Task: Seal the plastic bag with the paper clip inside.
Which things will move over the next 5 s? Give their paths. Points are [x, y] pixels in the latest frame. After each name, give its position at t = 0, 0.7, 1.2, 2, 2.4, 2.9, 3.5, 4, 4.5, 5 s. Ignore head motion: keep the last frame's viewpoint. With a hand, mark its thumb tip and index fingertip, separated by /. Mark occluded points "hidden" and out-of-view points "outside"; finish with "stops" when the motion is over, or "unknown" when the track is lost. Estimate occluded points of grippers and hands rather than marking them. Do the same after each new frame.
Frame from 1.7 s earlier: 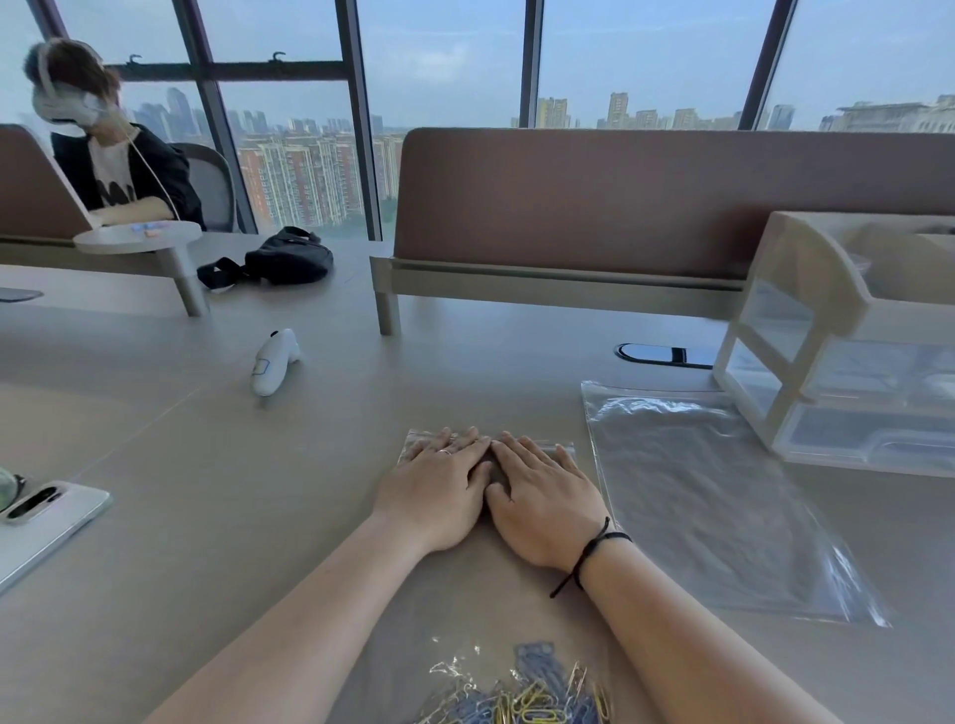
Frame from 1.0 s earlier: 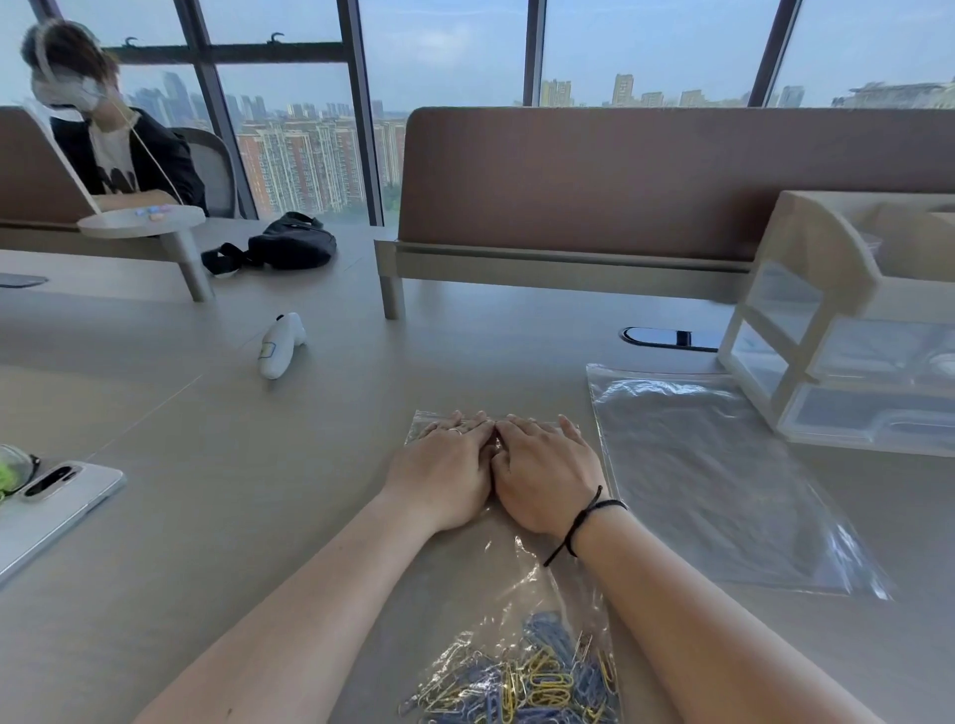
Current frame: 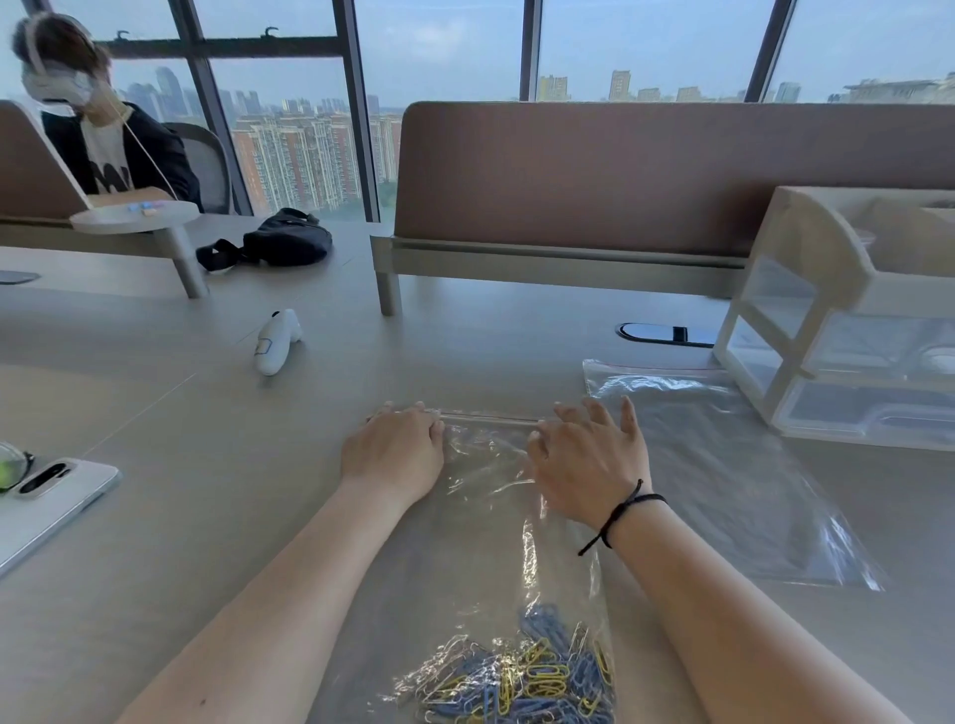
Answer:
clear zip bag of paper clips: [480, 560] [481, 562] [484, 560] [476, 565] [473, 571] [478, 563] [473, 552] [482, 600] [471, 593] [427, 421]
left hand: [434, 419]/[436, 417] [424, 422]/[418, 425] [518, 437]/[513, 414] [434, 423]/[432, 424] [437, 435]/[448, 407] [446, 431]/[460, 415] [404, 409]/[415, 398] [411, 611]/[416, 575] [442, 634]/[445, 580] [376, 460]/[427, 421]
right hand: [539, 432]/[537, 439] [564, 434]/[569, 444] [556, 434]/[570, 457] [555, 433]/[556, 414] [543, 443]/[529, 411] [562, 422]/[544, 384] [575, 432]/[574, 431] [595, 589]/[594, 591] [541, 663]/[532, 613] [476, 459]/[477, 461]

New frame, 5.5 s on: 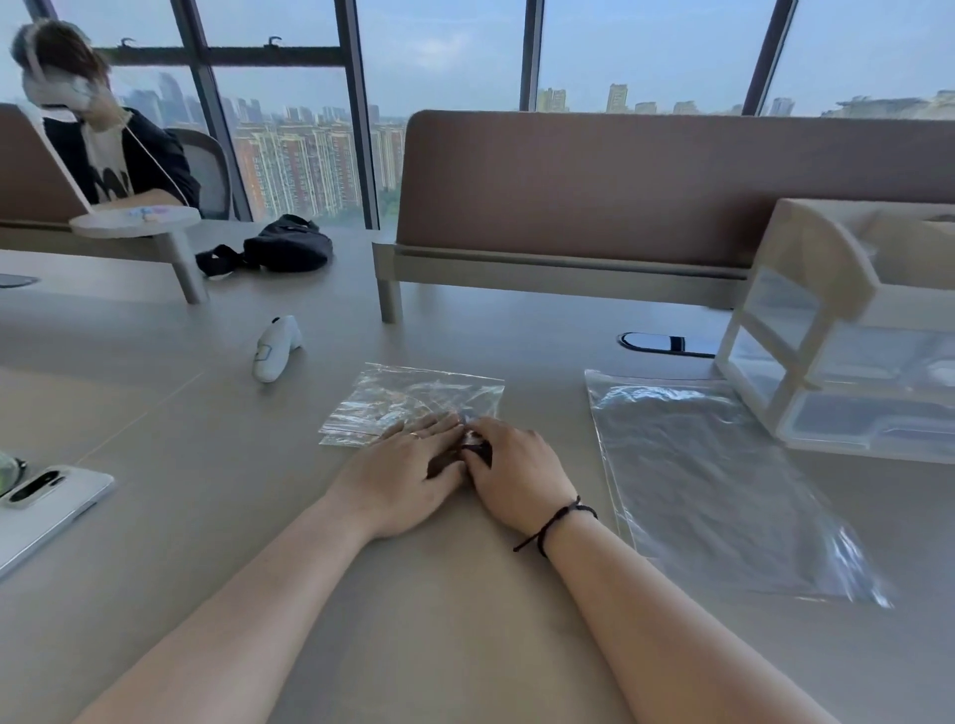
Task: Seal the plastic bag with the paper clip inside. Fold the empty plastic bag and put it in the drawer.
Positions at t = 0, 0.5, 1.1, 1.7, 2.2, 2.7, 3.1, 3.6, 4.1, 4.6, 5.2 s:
clear zip bag of paper clips: [418, 409] [390, 401] [381, 407] stops
empty clear zip bag: [716, 482] [716, 482] [694, 475] [689, 479] [688, 475] [694, 446] [698, 452] [672, 459] [680, 469] [707, 483] [687, 495]
left hand: [464, 460]/[467, 419] [501, 432]/[468, 432] [651, 518]/[628, 466] [633, 534]/[615, 468] [651, 537]/[631, 466] [637, 494]/[642, 493] [611, 455]/[619, 452] [569, 422]/[574, 429] [581, 432]/[584, 438] [610, 435]/[597, 446] [633, 462]/[607, 459]
right hand: [469, 452]/[457, 430] [741, 459]/[746, 449] [719, 483]/[720, 458] [799, 435]/[794, 434] [738, 500]/[726, 479] [766, 468]/[752, 456] [791, 449]/[766, 452] [753, 509]/[743, 473] [757, 471]/[770, 495] [790, 449]/[782, 474] [772, 450]/[770, 478]

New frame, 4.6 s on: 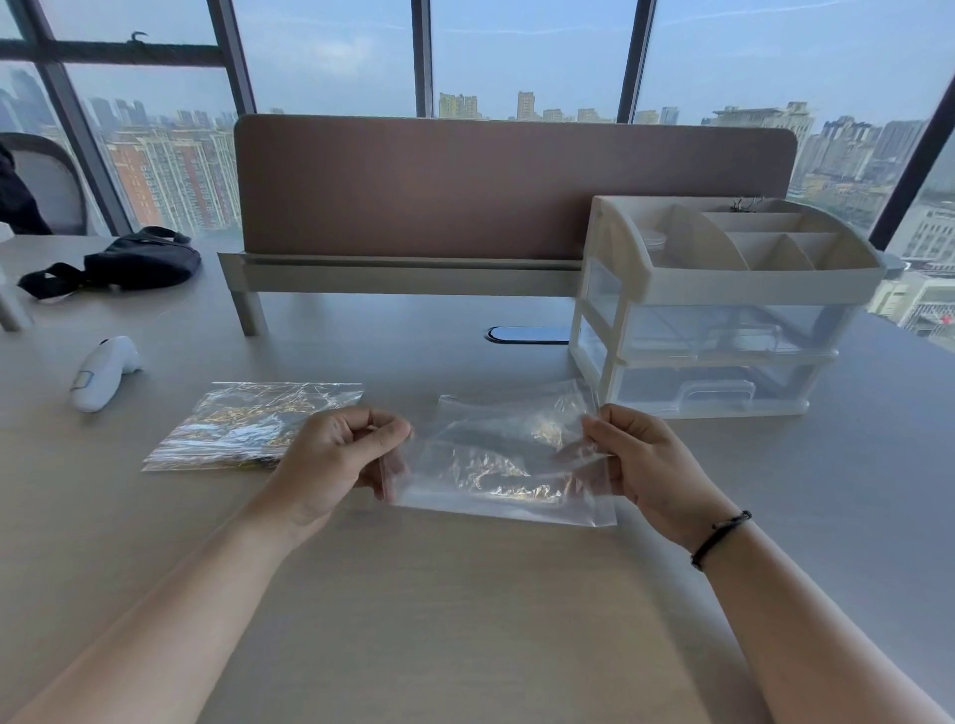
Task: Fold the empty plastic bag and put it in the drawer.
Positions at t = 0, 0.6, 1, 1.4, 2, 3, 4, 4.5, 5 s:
empty clear zip bag: [503, 460] [497, 474] [494, 466] [493, 467] [501, 467] [523, 457] [619, 475] [700, 380] [758, 418]
translucent plastic drawer: [710, 387] [710, 387] [710, 387] [710, 387] [710, 387] [710, 387] [714, 386] [758, 437] [787, 457]
left hand: [415, 426]/[412, 438] [440, 449]/[433, 449] [423, 439]/[417, 434] [435, 454]/[408, 409] [483, 517]/[489, 498] [465, 463]/[455, 483] [586, 432]/[596, 444] [645, 361]/[676, 346] [707, 398]/[716, 391]
right hand: [585, 419]/[580, 443] [580, 422]/[578, 448] [570, 453]/[581, 411] [573, 461]/[570, 449] [568, 463]/[570, 440] [585, 441]/[583, 444] [762, 370]/[723, 390] [823, 431]/[767, 442] [840, 450]/[789, 465]

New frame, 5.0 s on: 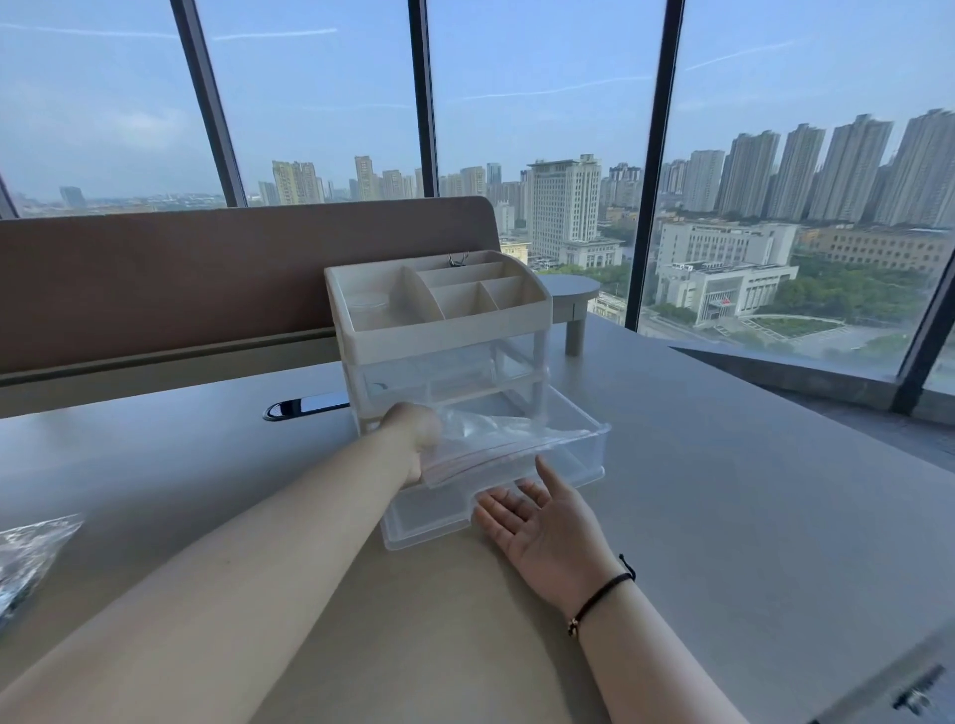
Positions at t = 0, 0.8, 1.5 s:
empty clear zip bag: [500, 440] [500, 458] [452, 430]
translucent plastic drawer: [500, 475] [496, 476] [466, 434]
left hand: [436, 438]/[448, 428] [425, 450]/[424, 467] [383, 479]/[379, 455]
right hand: [529, 459]/[515, 478] [517, 466]/[508, 474] [491, 420]/[484, 433]

